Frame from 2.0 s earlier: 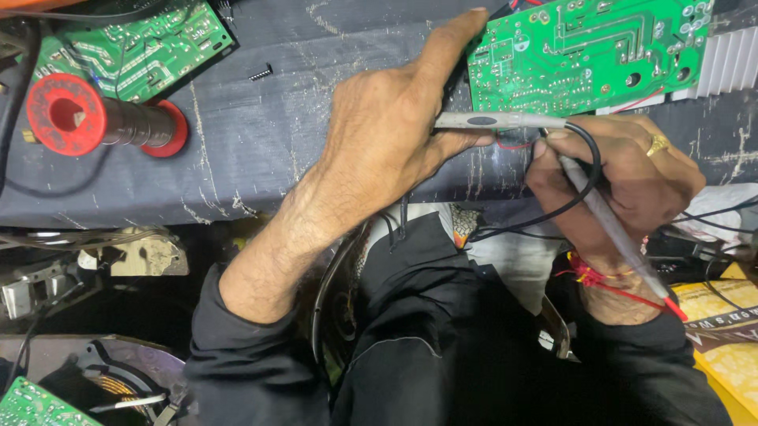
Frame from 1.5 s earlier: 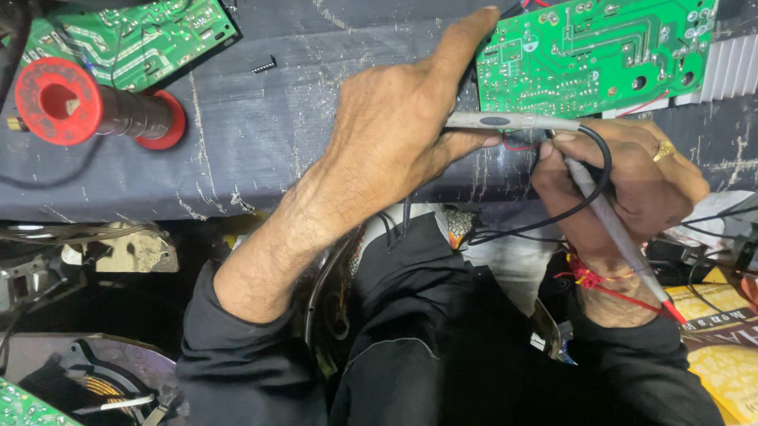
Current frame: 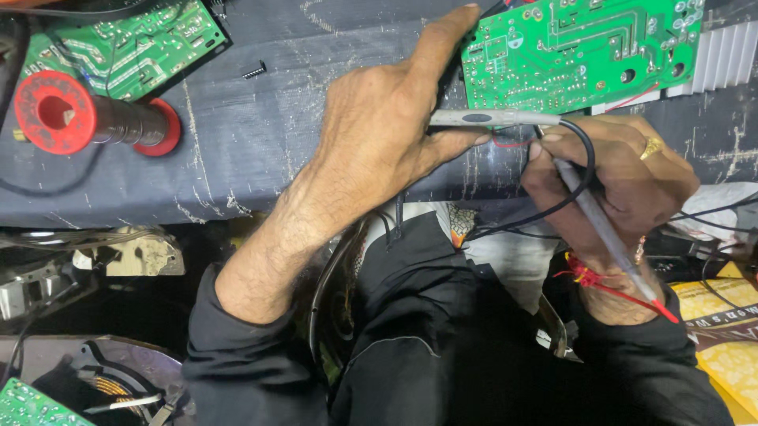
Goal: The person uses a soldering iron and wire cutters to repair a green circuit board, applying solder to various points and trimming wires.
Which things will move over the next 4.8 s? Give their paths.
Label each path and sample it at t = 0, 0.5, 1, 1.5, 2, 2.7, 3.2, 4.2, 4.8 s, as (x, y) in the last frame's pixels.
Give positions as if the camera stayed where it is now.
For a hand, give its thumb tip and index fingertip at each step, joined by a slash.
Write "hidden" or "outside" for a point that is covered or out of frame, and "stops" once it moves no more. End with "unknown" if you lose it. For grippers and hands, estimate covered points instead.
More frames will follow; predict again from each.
grey multimeter probe with black lead: (486, 118) (467, 119) (456, 123) (462, 117) (480, 346) (430, 299) (419, 143) (440, 142) (446, 145)
grey multimeter probe with red lead: (596, 218) (596, 220) (603, 226) (609, 319) (510, 304) (700, 278) (658, 154) (633, 170) (631, 170)
left hand: (486, 141)/(461, 3) (477, 139)/outside (476, 145)/(460, 22) (484, 147)/(462, 7) (513, 313)/(507, 272) (485, 265)/(478, 261) (498, 149)/(472, 126) (496, 149)/(475, 122) (495, 145)/(478, 122)
right hand: (526, 147)/(552, 140) (526, 142)/(556, 144) (534, 152)/(562, 142) (526, 261)/(532, 254) (521, 289)/(495, 265) (654, 279)/(675, 254) (570, 136)/(595, 120) (541, 141)/(563, 134) (545, 150)/(570, 134)

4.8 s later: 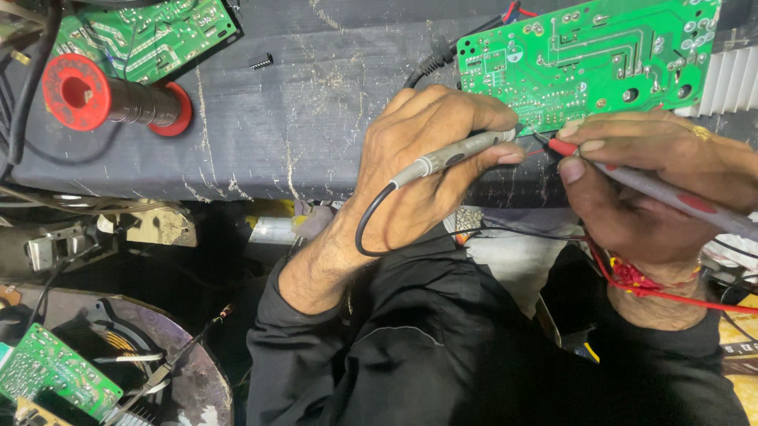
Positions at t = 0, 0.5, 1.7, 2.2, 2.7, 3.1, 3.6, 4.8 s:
grey multimeter probe with red lead: (663, 193) (657, 196) (720, 209) (653, 230) (655, 231) (654, 230) (677, 234) (674, 235)
left hand: (514, 155)/(497, 131) (520, 152)/(497, 138) (518, 151)/(494, 141) (522, 151)/(497, 142) (527, 151)/(498, 142) (530, 151)/(501, 142) stops
right hand: (571, 162)/(598, 149) (564, 158)/(588, 147) (633, 168)/(672, 156) (573, 172)/(603, 159) (571, 173)/(605, 164) (569, 170)/(614, 168) (596, 168)/(624, 159) (595, 172)/(629, 161)

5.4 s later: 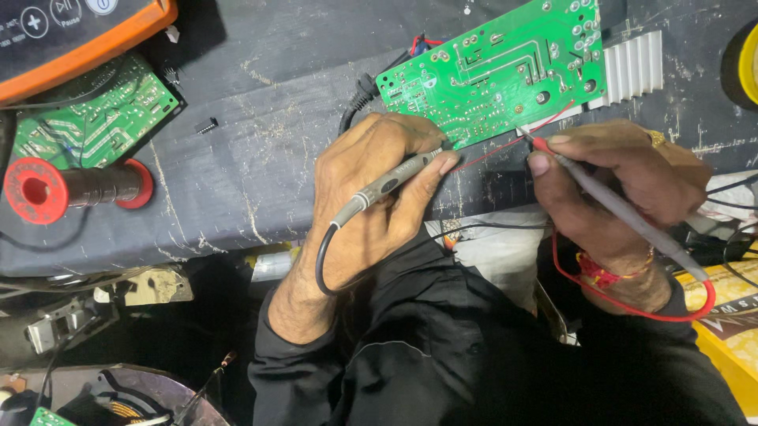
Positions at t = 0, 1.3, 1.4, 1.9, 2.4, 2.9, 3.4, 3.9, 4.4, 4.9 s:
grey multimeter probe with red lead: (616, 206) (631, 211) (634, 208) (637, 205) (638, 204) (644, 191) outside (731, 132) (729, 124) (729, 113)
right hand: (534, 158)/(562, 140) (568, 143)/(590, 138) (571, 139)/(595, 135) (575, 137)/(604, 130) (578, 131)/(606, 133) (585, 120)/(617, 125) (644, 97)/(673, 94) (627, 98)/(636, 97) (628, 89)/(636, 94) (626, 85)/(630, 94)

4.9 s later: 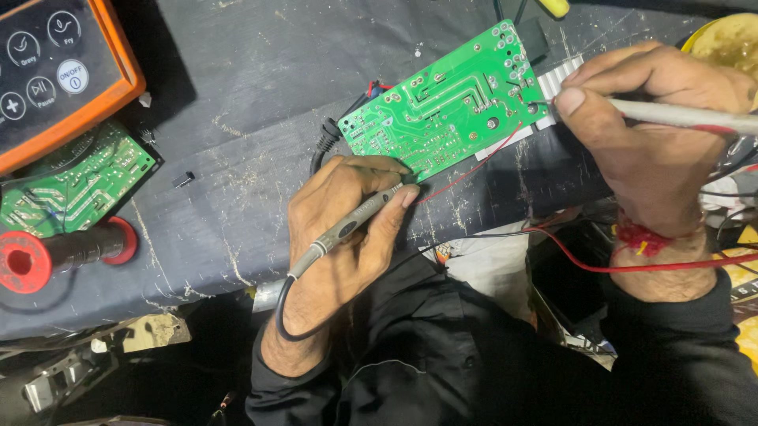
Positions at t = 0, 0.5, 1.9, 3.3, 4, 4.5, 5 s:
grey multimeter probe with red lead: (669, 116) (661, 119) (611, 122) (621, 112) (605, 121) (589, 122) (589, 121)
right hand: (572, 99)/(577, 106) (577, 105)/(577, 108) (555, 131)/(565, 132) (582, 114)/(586, 103) (559, 126)/(570, 110) (557, 185)/(547, 113) (560, 135)/(567, 120)

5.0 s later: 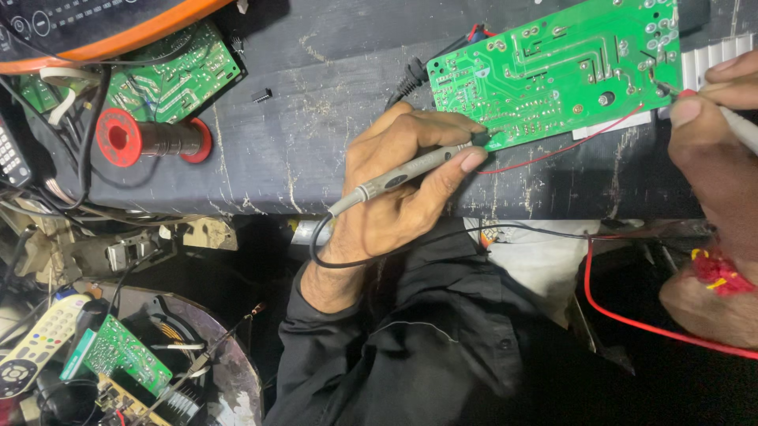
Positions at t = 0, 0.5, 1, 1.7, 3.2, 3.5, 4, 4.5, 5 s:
grey multimeter probe with black lead: (405, 173) (401, 173) (399, 185) (404, 184) (420, 179) stops
grey multimeter probe with red lead: (737, 124) (742, 126) (746, 126) (734, 126) outside (608, 242) (603, 231) (609, 229) (616, 235)
right hand: (688, 134)/(705, 118) (665, 174)/(664, 121) (668, 159)/(688, 111) (668, 223)/(660, 132) (646, 156)/(672, 134) (533, 180)/(544, 159) (524, 171)/(543, 155) (524, 167)/(540, 156) (531, 173)/(555, 163)

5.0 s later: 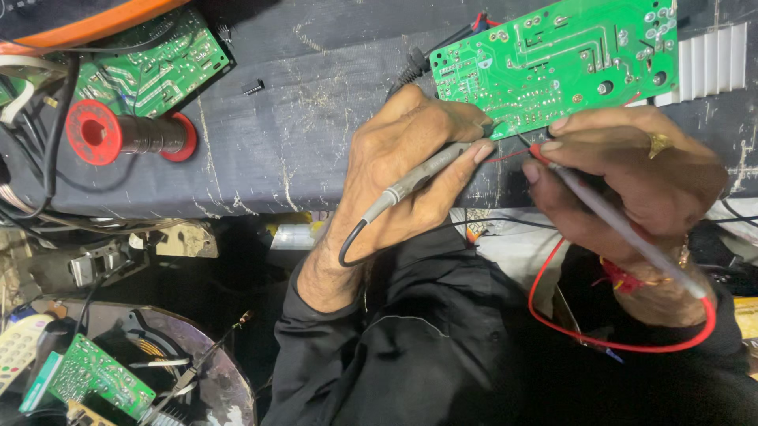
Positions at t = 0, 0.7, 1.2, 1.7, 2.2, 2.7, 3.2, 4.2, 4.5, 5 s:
grey multimeter probe with black lead: (420, 175) (329, 181) (391, 126) (460, 94) (458, 97) (459, 110) (461, 111) (465, 113) (467, 119) hidden
grey multimeter probe with red lead: (617, 221) (744, 153) outside outside (618, 221) (616, 231) (633, 220) (632, 221) (628, 226) (697, 221)
green circuit board with heatsink and red wire: (555, 64) (572, 65) (564, 45) (586, 30) (570, 40) (575, 44) (578, 45) (583, 46) (583, 51) hidden
left hand: (487, 145)/(474, 132) (406, 152)/(391, 137) (441, 141)/(402, 69) (478, 149)/(443, 49) (475, 152)/(440, 56) (475, 155)/(448, 50) unknown
right hand: (530, 163)/(556, 152) (659, 126)/(714, 76) (661, 110)/(734, 56) (727, 103)/outside (551, 165)/(578, 157) (540, 166)/(567, 161) (557, 159)/(599, 150) (554, 158)/(591, 146) (550, 163)/(587, 154) (628, 179)/(666, 124)

